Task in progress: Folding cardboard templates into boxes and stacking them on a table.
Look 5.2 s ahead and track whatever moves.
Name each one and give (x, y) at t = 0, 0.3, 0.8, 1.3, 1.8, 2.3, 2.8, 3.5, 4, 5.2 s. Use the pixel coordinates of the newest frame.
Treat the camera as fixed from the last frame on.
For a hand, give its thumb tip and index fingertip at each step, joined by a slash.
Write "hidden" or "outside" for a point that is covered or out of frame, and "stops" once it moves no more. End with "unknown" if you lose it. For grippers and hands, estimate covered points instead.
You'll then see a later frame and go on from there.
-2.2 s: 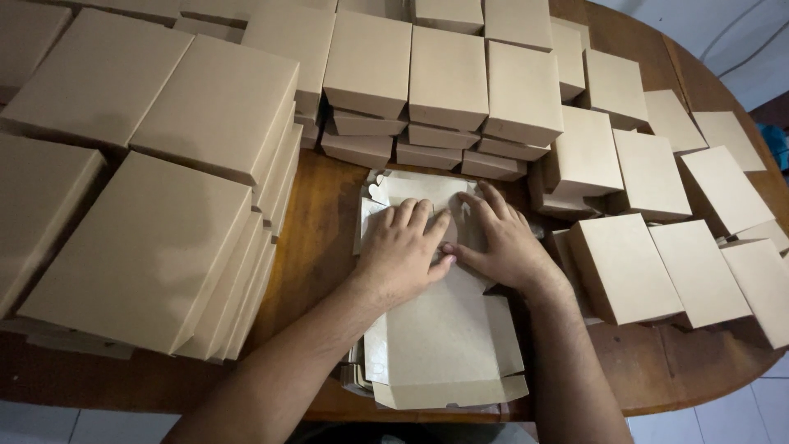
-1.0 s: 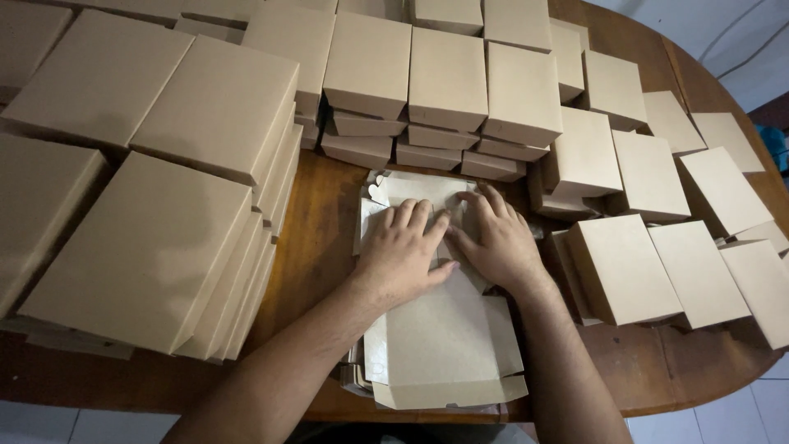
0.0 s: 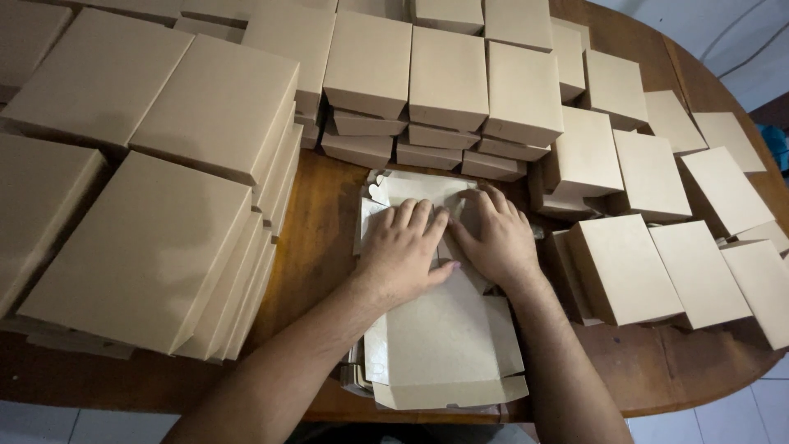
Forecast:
left hand: (449, 265)/(442, 213) (448, 267)/(442, 210) (450, 267)/(442, 215) (449, 268)/(441, 214) (449, 268)/(442, 214) (449, 265)/(443, 213) (449, 267)/(441, 213) (447, 267)/(440, 214) (448, 267)/(442, 213) (467, 279)/(441, 212)
right hand: (451, 225)/(464, 199) (450, 226)/(465, 199) (452, 222)/(463, 198) (447, 226)/(461, 198) (448, 227)/(462, 198) (447, 226)/(462, 198) (452, 224)/(463, 199) (442, 238)/(461, 198) (451, 227)/(463, 197) (451, 230)/(464, 195)

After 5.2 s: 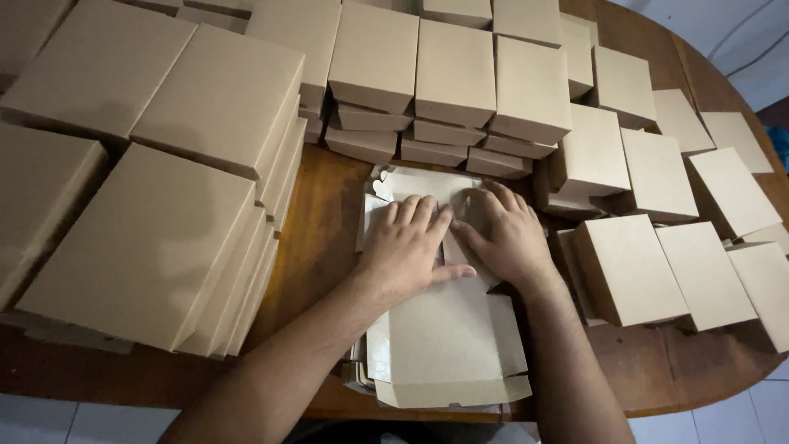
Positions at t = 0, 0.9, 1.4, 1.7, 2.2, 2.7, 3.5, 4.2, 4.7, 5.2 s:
left hand: (471, 278)/(445, 210) (461, 273)/(447, 209) stops

